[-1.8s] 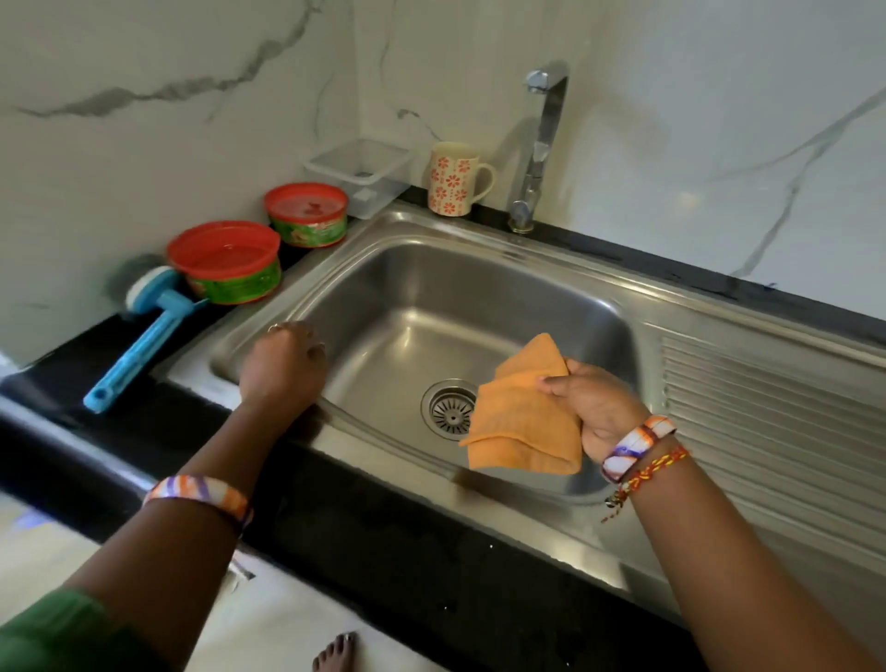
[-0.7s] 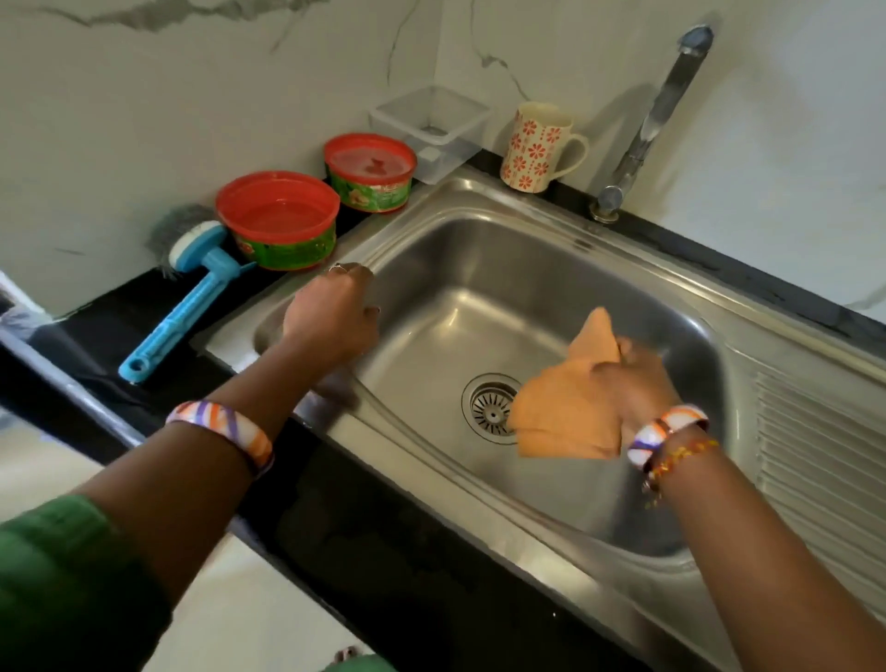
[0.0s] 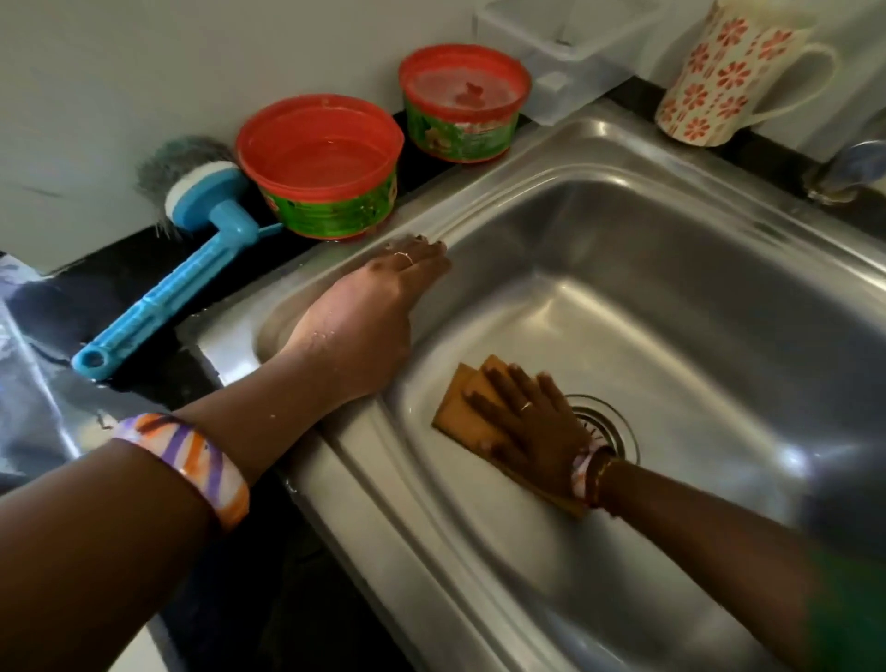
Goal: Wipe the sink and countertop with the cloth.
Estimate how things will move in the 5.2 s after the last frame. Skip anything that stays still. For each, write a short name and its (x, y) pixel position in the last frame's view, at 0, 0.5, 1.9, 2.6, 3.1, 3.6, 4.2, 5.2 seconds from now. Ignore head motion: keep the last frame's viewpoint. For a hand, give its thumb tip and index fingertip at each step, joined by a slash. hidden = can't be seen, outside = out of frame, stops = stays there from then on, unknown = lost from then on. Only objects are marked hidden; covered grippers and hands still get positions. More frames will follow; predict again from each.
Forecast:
orange cloth: (478, 413) (531, 323) hidden (661, 371) (664, 670) (452, 370) (591, 146) (854, 262)
left hand: (399, 301)/(445, 252) (382, 304)/(444, 248) (413, 308)/(449, 271) (397, 302)/(454, 245) (398, 304)/(457, 251) (411, 289)/(449, 208) (401, 283)/(448, 190) (402, 290)/(452, 215)
right hand: (486, 426)/(479, 365) (516, 332)/(508, 306) unknown

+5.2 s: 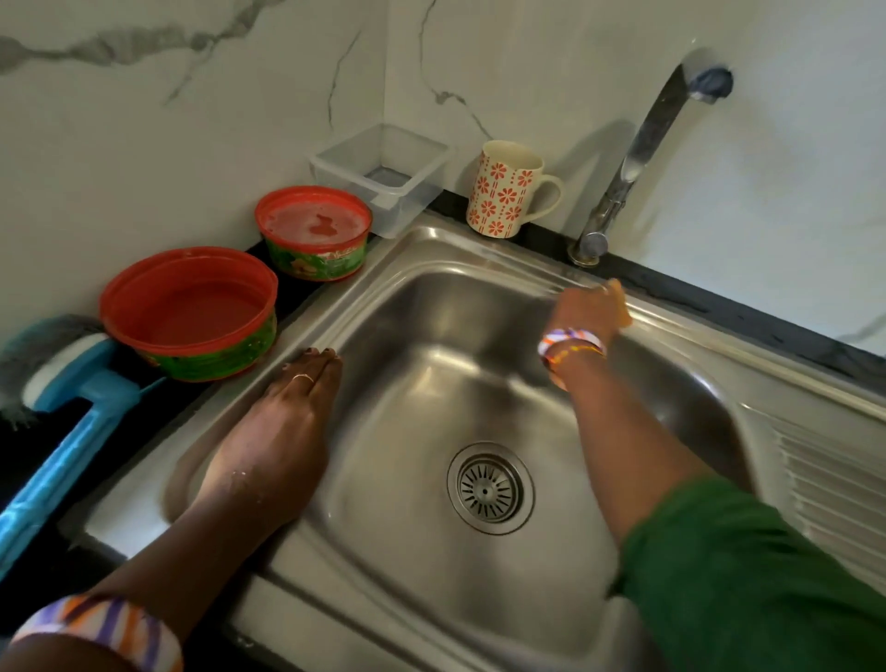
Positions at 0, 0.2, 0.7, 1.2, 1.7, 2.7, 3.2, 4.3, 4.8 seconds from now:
orange cloth: (612, 303) (492, 252) (691, 400) (440, 241) (358, 342) (225, 519) (242, 529) (448, 663) outside
left hand: (303, 407)/(334, 332) (305, 407)/(335, 327) (305, 404)/(338, 339) (306, 400)/(335, 322) (296, 409)/(322, 347) (72, 572)/(121, 573) (81, 587)/(127, 581) outside/(357, 647) outside/(446, 651)
right hand: (576, 309)/(576, 305) (477, 273)/(473, 262) (704, 367)/(704, 352) (440, 256)/(431, 226) (346, 329)/(337, 304) (266, 560)/(217, 504) (237, 577)/(216, 501) outside/(410, 605) outside

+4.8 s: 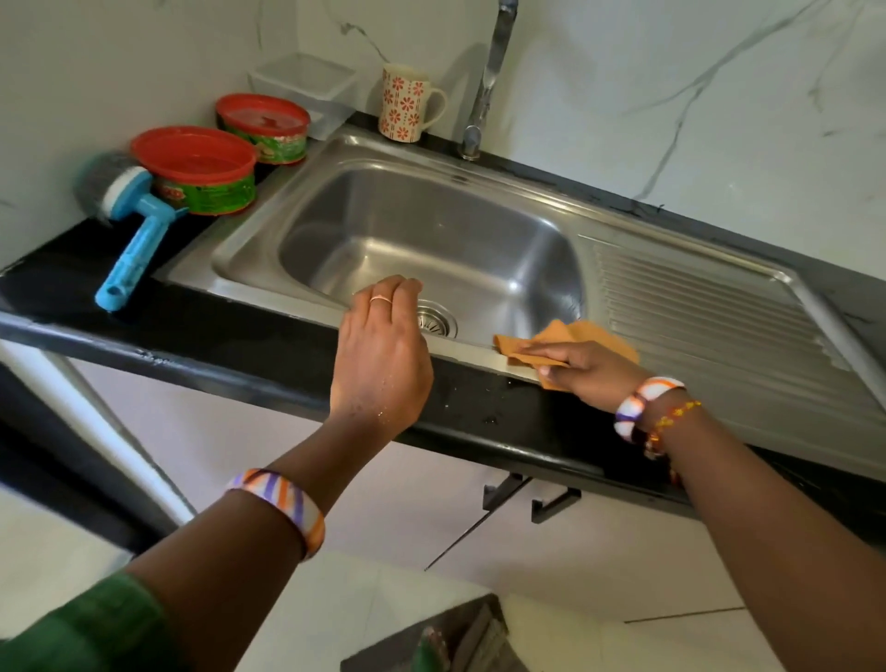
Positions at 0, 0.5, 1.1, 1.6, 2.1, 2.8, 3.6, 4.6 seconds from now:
orange cloth: (565, 348) (528, 358) (753, 421) (626, 371) (781, 401) outside outside (708, 406)
left hand: (402, 331)/(406, 285) (383, 324)/(382, 287) (602, 363)/(586, 329) (579, 371)/(572, 340) (601, 380)/(604, 377) (662, 402)/(664, 387) (657, 400)/(657, 387) (646, 400)/(643, 377)
right hand: (527, 367)/(503, 346) (551, 375)/(512, 357) (730, 399)/(722, 378) (629, 372)/(597, 357) (746, 425)/(741, 418) (815, 413)/(798, 390) outside (733, 418)/(701, 403)

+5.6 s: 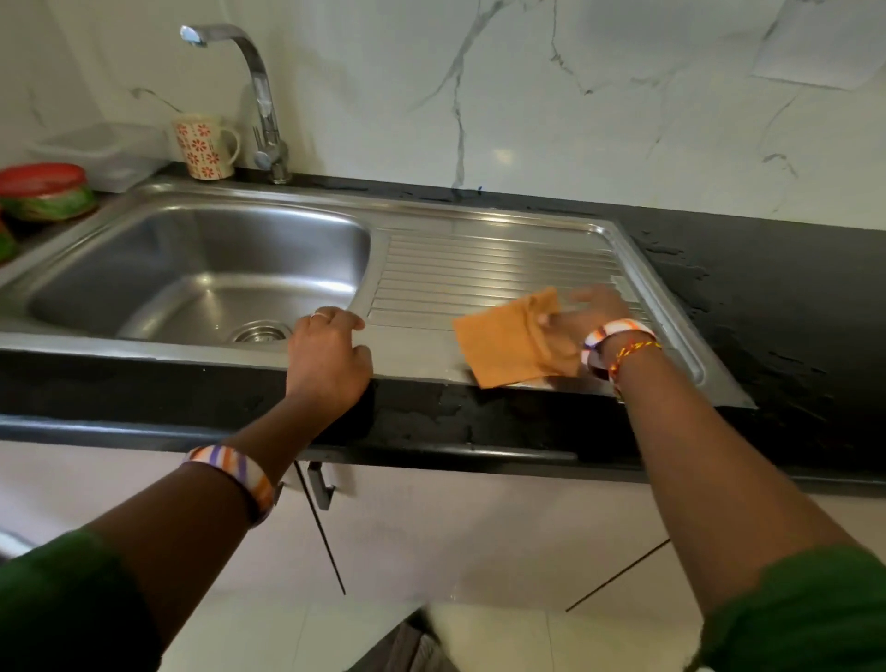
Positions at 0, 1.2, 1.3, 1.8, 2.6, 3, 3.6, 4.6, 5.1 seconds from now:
orange cloth: (515, 339) (572, 322) (555, 317) (594, 326) (584, 324) (520, 321) (470, 317) (600, 330) (583, 331)
left hand: (360, 341)/(358, 315) (335, 325)/(334, 308) (335, 327)/(334, 310) (332, 331)/(330, 319) (333, 327)/(331, 320) (337, 326)/(334, 319) stops
right hand: (549, 314)/(569, 309) (532, 309)/(551, 305) (510, 314)/(527, 313) (565, 315)/(575, 311) (534, 323)/(539, 325) (515, 327)/(505, 312) (467, 320)/(464, 304) (542, 337)/(540, 316) (562, 343)/(557, 334)

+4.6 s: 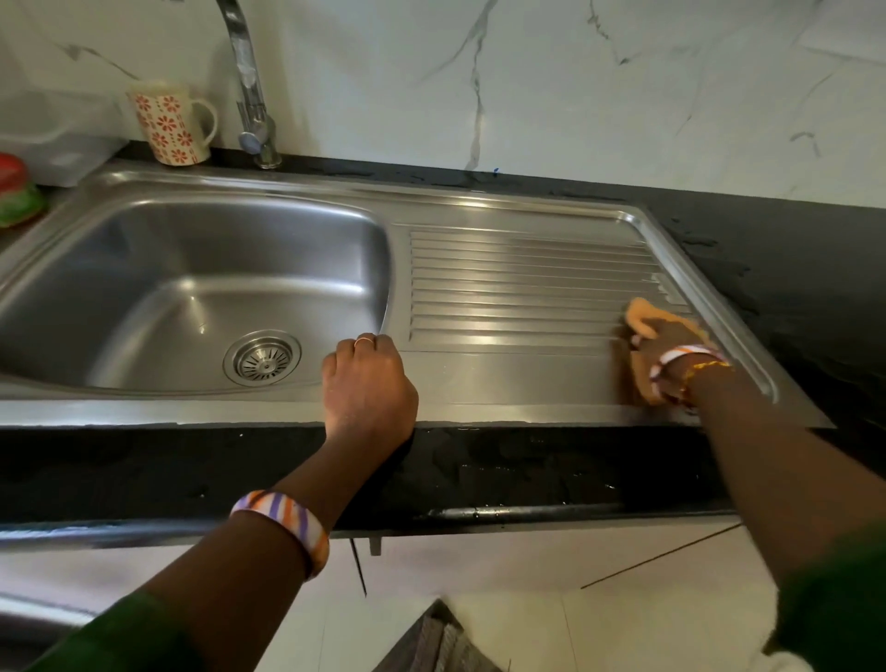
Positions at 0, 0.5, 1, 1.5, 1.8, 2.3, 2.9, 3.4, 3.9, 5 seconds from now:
orange cloth: (659, 341) (643, 343) (684, 377) (680, 334) (661, 301) (616, 250) (618, 238) (582, 318) (585, 228) (565, 301)
left hand: (385, 360)/(382, 341) (385, 362)/(380, 344) (426, 348)/(415, 331) (591, 350)/(563, 320) (588, 354)/(553, 331) (581, 353)/(543, 330) (594, 353)/(539, 346) (604, 349)/(549, 347) (431, 306)/(415, 322) (391, 341)/(378, 346)
right hand: (594, 349)/(586, 322) (622, 358)/(610, 345) (672, 383)/(661, 369) (638, 325)/(671, 294) (631, 303)/(638, 276) (597, 247)/(589, 236) (602, 231)/(610, 218) (582, 313)/(552, 286) (559, 221)/(581, 210) (556, 296)/(553, 275)

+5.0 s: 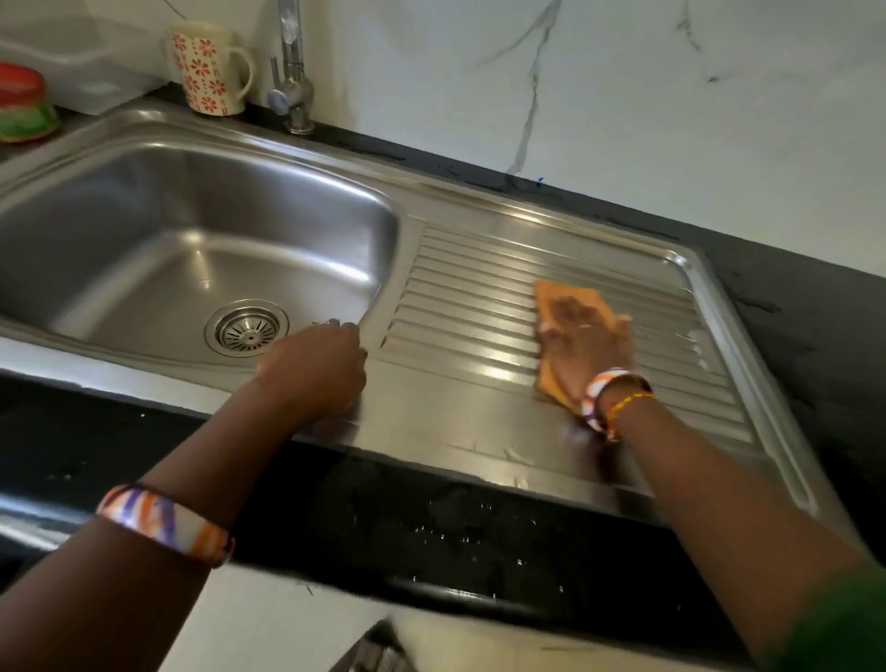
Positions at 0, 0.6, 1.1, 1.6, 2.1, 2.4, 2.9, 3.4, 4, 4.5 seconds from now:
orange cloth: (576, 339) (462, 371) (51, 332) outside (262, 299) (261, 289) (113, 332) (234, 364) (231, 212) (195, 200)
left hand: (358, 344)/(346, 345) (72, 405)/(34, 376) outside outside outside outside outside outside (126, 166)/(151, 198) (169, 151)/(175, 162)
right hand: (566, 332)/(571, 307) (420, 378)/(409, 345) (45, 343)/(52, 332) outside (267, 270)/(288, 278) (232, 305)/(270, 289) (123, 336)/(95, 330) (257, 346)/(241, 351) (225, 166)/(209, 172) (215, 170)/(221, 156)

